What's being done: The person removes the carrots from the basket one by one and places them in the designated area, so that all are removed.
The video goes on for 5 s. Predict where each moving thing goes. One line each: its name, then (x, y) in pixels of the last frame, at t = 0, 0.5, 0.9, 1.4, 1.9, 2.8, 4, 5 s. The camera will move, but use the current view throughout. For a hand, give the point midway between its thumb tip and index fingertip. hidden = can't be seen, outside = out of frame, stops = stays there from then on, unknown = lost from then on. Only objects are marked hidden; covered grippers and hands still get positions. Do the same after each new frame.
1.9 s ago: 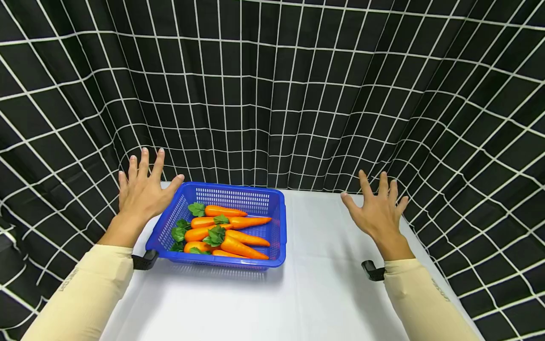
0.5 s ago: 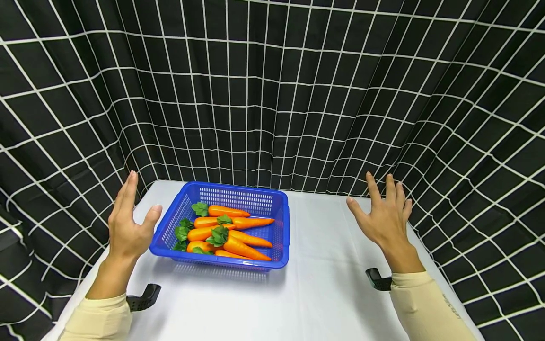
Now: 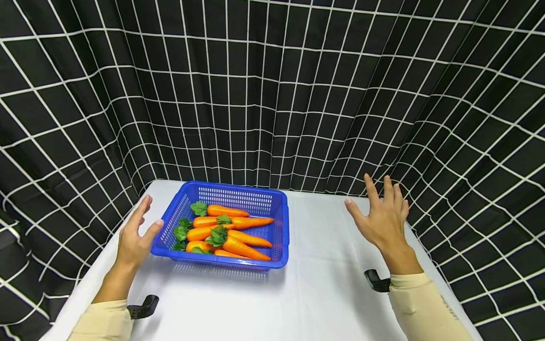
left hand: (159, 208) (171, 222) (175, 228) (176, 231) unknown

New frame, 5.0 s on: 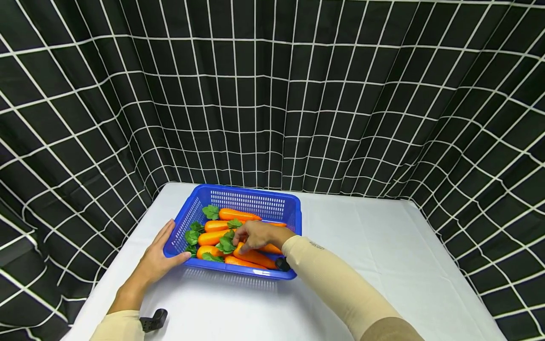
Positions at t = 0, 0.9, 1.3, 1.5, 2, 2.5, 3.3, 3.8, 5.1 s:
orange toy carrot with green leaves: (251, 256) (250, 226) (273, 192) (294, 180) (325, 174) (334, 189) (329, 214) (327, 225) (318, 227)
right hand: (242, 251) (246, 213) (273, 172) (296, 158) (330, 151) (339, 167) (332, 195) (329, 208) (330, 214)

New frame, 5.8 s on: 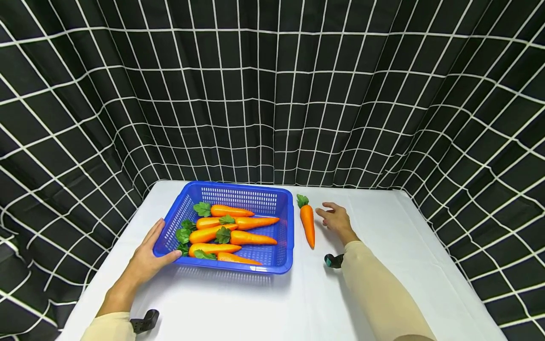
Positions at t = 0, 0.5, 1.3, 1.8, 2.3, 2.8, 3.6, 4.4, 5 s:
right hand: (325, 207) (329, 178) (304, 151) (270, 162) (256, 176) (244, 191) (233, 225) (240, 237) (242, 241)

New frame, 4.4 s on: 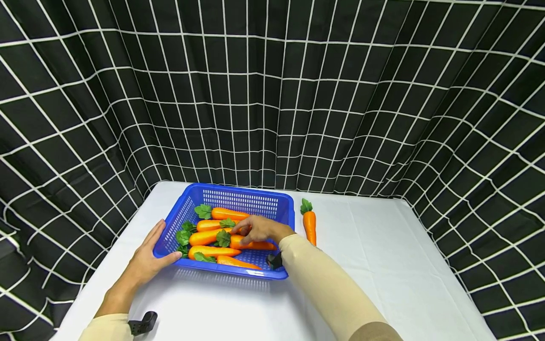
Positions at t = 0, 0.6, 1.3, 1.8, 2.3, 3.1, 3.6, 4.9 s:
orange toy carrot with green leaves: (250, 243) (250, 246) (246, 245) (240, 235) (241, 214) (261, 200) (283, 197) (338, 199)
right hand: (240, 240) (242, 244) (239, 240) (236, 225) (240, 202) (269, 185) (291, 182) (351, 186)

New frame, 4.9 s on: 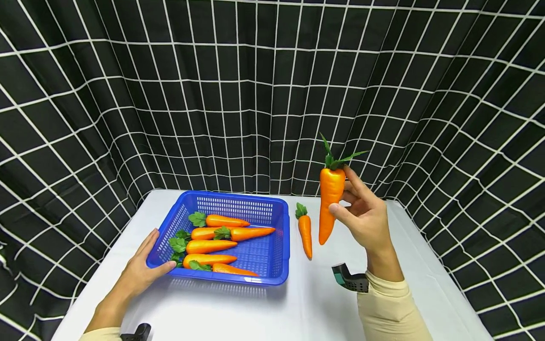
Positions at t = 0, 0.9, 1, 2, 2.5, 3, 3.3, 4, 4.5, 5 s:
orange toy carrot with green leaves: (330, 202) (344, 200) (342, 200) (334, 216) (332, 226) (329, 234) (328, 236) (327, 236) (323, 236) (328, 236)
right hand: (342, 189) (354, 187) (353, 187) (344, 203) (339, 214) (335, 222) (334, 225) stops

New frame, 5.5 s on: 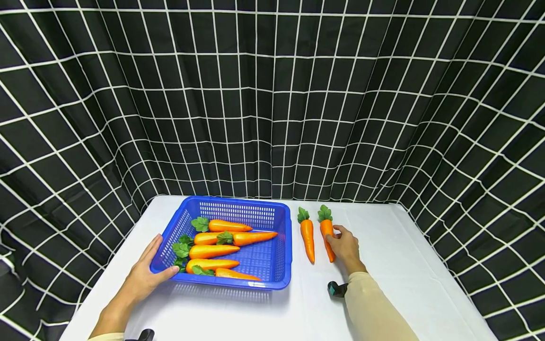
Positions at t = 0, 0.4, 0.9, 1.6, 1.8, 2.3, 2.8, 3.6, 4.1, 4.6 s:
right hand: (336, 231) (340, 227) (346, 198) (355, 166) (357, 162) (349, 155) (307, 157) (263, 171) (253, 185) (247, 199)

